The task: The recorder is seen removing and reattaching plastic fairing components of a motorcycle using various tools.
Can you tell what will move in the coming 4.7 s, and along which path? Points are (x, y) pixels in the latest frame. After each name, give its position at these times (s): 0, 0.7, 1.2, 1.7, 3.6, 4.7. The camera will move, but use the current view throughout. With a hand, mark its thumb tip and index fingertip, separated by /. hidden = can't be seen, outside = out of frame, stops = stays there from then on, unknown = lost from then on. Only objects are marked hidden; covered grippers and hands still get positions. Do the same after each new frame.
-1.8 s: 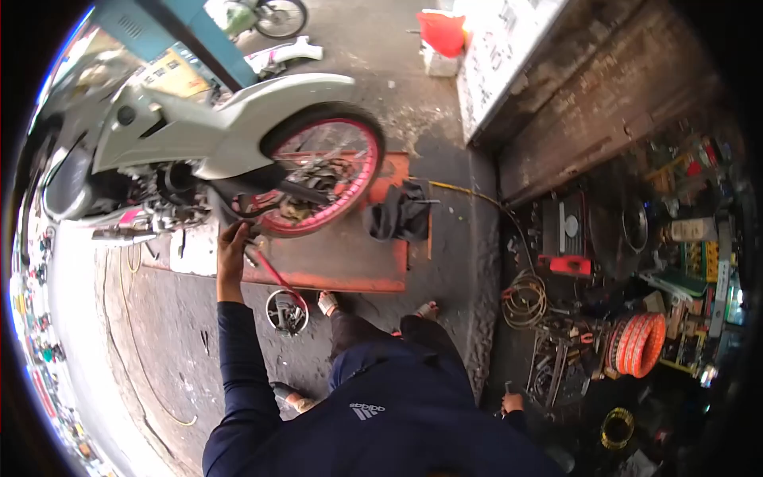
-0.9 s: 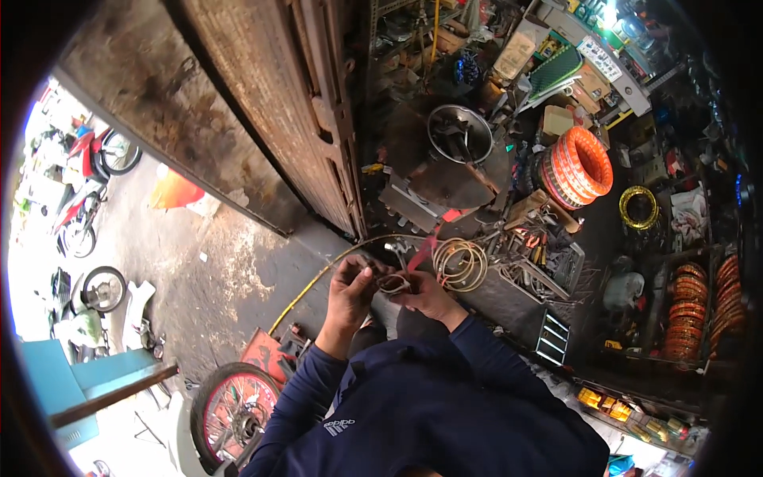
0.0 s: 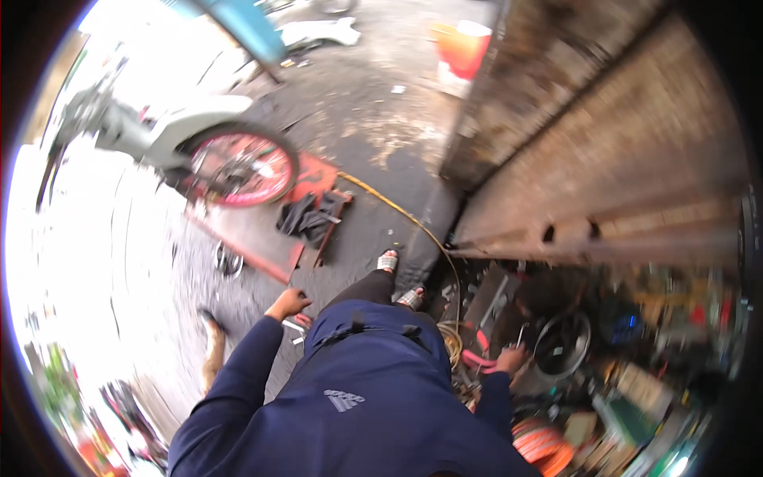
silver socket wrench: (294, 329) (293, 212) (245, 228) hidden hidden hidden
left hand: (311, 304)/(306, 298) (321, 215)/(322, 217) (302, 141)/(273, 153) (267, 167)/(257, 176) (345, 100)/(356, 104) (153, 152)/(160, 152)
right hand: (516, 344)/(523, 342) (413, 188)/(419, 186) (388, 150)/(397, 147) (392, 90)/(397, 91) (202, 148)/(199, 152) (177, 142)/(181, 144)

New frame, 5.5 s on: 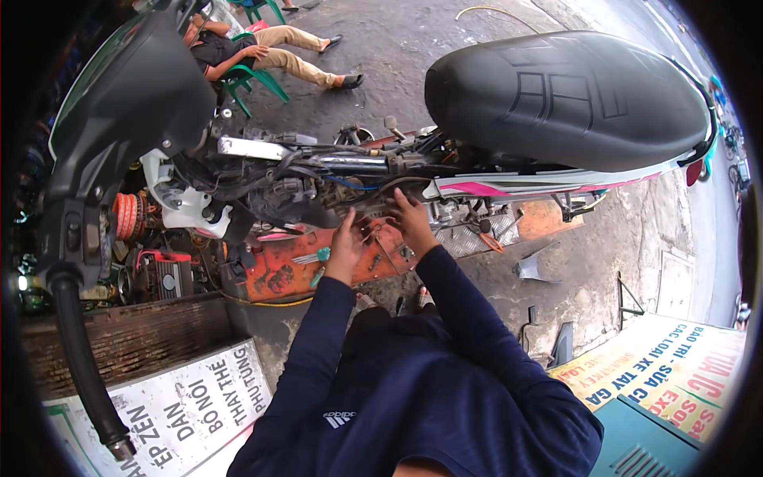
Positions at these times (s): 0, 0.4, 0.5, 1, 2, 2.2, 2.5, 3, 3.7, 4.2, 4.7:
white and pink Yamaha side fairing: (475, 424) (475, 424) (475, 424) (475, 424) (475, 424) (477, 422) (477, 420) (442, 456) (316, 380) (266, 294) (308, 221)
left hand: (353, 208)/(361, 214) (404, 206)/(394, 195) (427, 200)/(417, 173) (414, 189)/(413, 158) (337, 396)/(332, 389) (323, 427)/(320, 425) (336, 436)/(327, 439) (352, 438)/(347, 434) (273, 371)/(296, 360) (213, 307)/(232, 282) (232, 255)/(255, 233)
right hand: (398, 190)/(394, 196) (490, 192)/(488, 190) (489, 190)/(488, 189) (441, 272)/(445, 265) (440, 435)/(440, 438) (459, 430)/(466, 434) (466, 429)/(469, 430) (443, 466)/(446, 465) (352, 425)/(351, 422) (415, 308)/(436, 301) (443, 236)/(434, 231)

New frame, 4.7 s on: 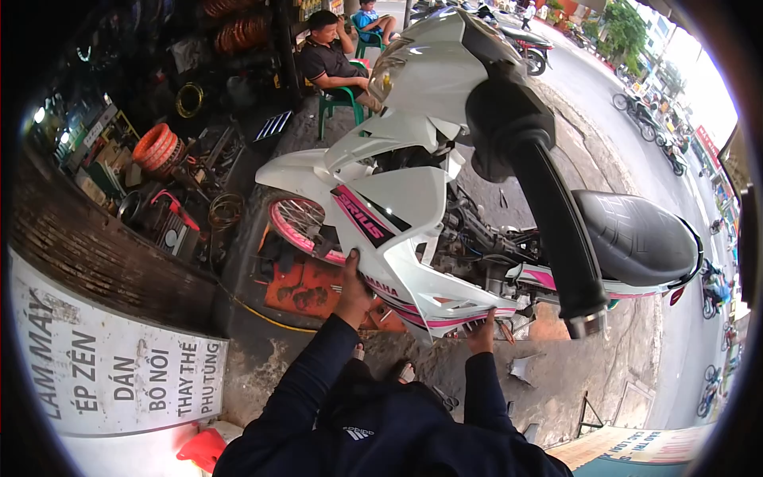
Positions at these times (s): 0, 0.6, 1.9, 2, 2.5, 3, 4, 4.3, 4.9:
white and pink Yamaha side fairing: (399, 256) (438, 252) (417, 247) (418, 246) (413, 244) (394, 232) (384, 244) (377, 243) (390, 237)
left hand: (352, 248)/(371, 241) (370, 254)/(386, 248) (360, 251)/(381, 244) (361, 249)/(381, 242) (358, 246)/(379, 239) (343, 221)/(361, 216) (503, 274)/(510, 255) (496, 274)/(502, 256) (500, 273)/(513, 258)
right hand: (495, 309)/(480, 306) (504, 308)/(491, 305) (497, 287)/(494, 288) (498, 284)/(495, 287) (491, 283)/(491, 284) (483, 275)/(483, 281) (492, 274)/(480, 283) stops

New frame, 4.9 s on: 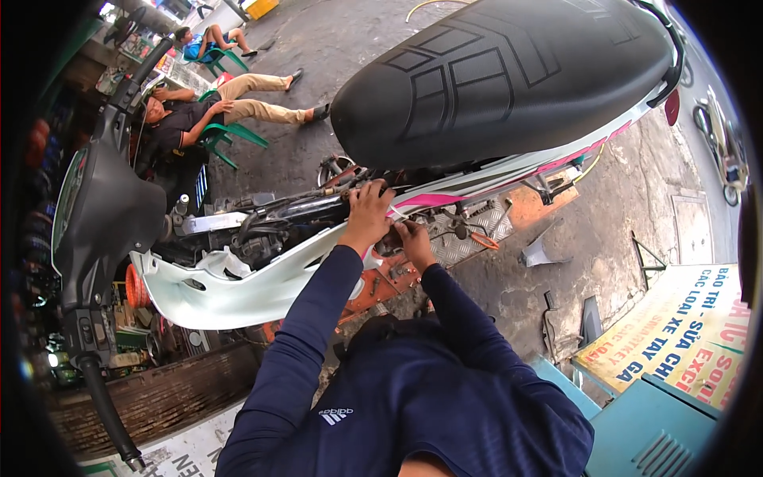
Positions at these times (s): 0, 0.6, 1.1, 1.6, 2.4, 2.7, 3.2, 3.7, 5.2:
white and pink Yamaha side fairing: (232, 296) (237, 299) (254, 295) (251, 298) (271, 287) (257, 300) (291, 285) (303, 273) (278, 253)
left hand: (389, 218)/(389, 194) (383, 222)/(373, 186) (179, 286)/(141, 289) (137, 302)/(144, 279) (227, 321)/(231, 315) (364, 379)/(366, 378) (451, 363)/(446, 364) (385, 253)/(382, 245) (383, 201)/(382, 185)
right hand: (394, 223)/(391, 228) (390, 225)/(392, 227) (388, 225)/(395, 221) (388, 223)/(399, 225) (400, 223)/(408, 222) (392, 222)/(400, 224) (381, 222)/(391, 228) (379, 211)/(393, 211) (399, 212)/(398, 209)

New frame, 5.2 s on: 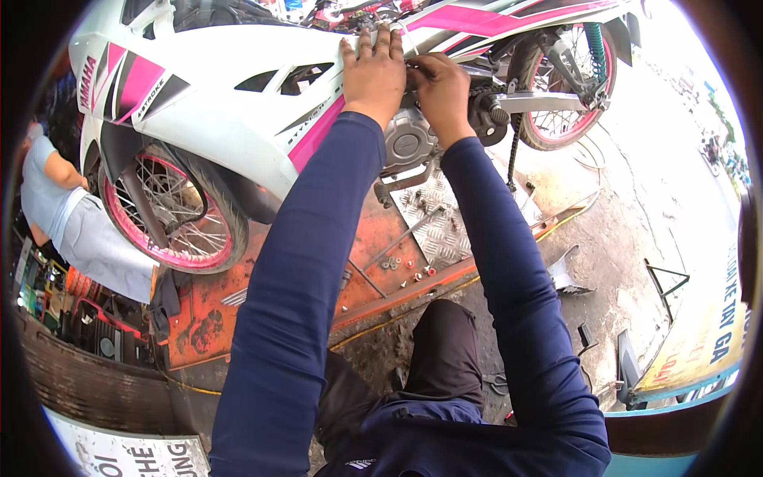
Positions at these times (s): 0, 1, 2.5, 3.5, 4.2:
white and pink Yamaha side fairing: (215, 101) (228, 104) (225, 93) (227, 100) (221, 86)
left hand: (392, 59)/(397, 28) (383, 55)/(390, 28) (392, 73)/(402, 22) (373, 70)/(385, 16) (367, 67)/(381, 15)
right hand: (415, 70)/(415, 61) (401, 72)/(399, 68) (415, 70)/(416, 61) (399, 65)/(403, 69) (392, 69)/(397, 74)

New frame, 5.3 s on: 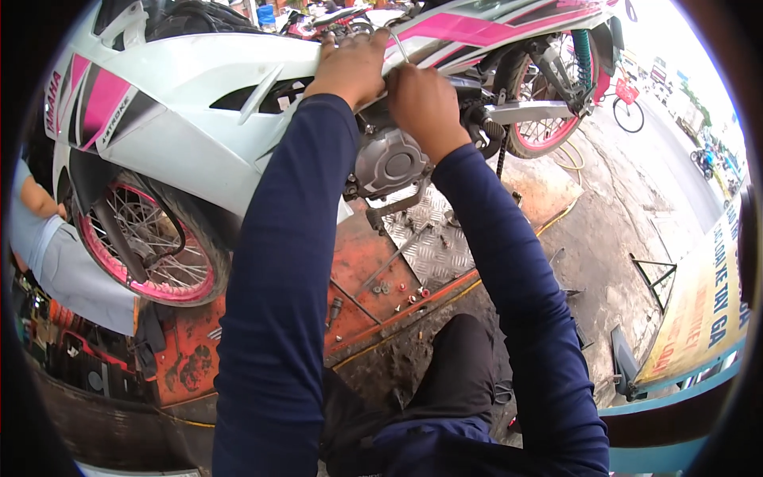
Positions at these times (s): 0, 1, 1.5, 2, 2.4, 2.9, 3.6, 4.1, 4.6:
white and pink Yamaha side fairing: (191, 119) hidden hidden (332, 196) (158, 133) (201, 137) (206, 123) (212, 122) hidden
hex key set in teal holder: (272, 309) (272, 309) hidden hidden hidden (208, 299) (244, 310) stops
right hand: (395, 76)/(407, 81) (295, 294)/(291, 291) (268, 283)/(265, 283) (252, 309)/(249, 304) (250, 284)/(249, 280) (203, 272)/(199, 256) (232, 245)/(221, 237) (241, 252)/(231, 243) (245, 254)/(235, 244)

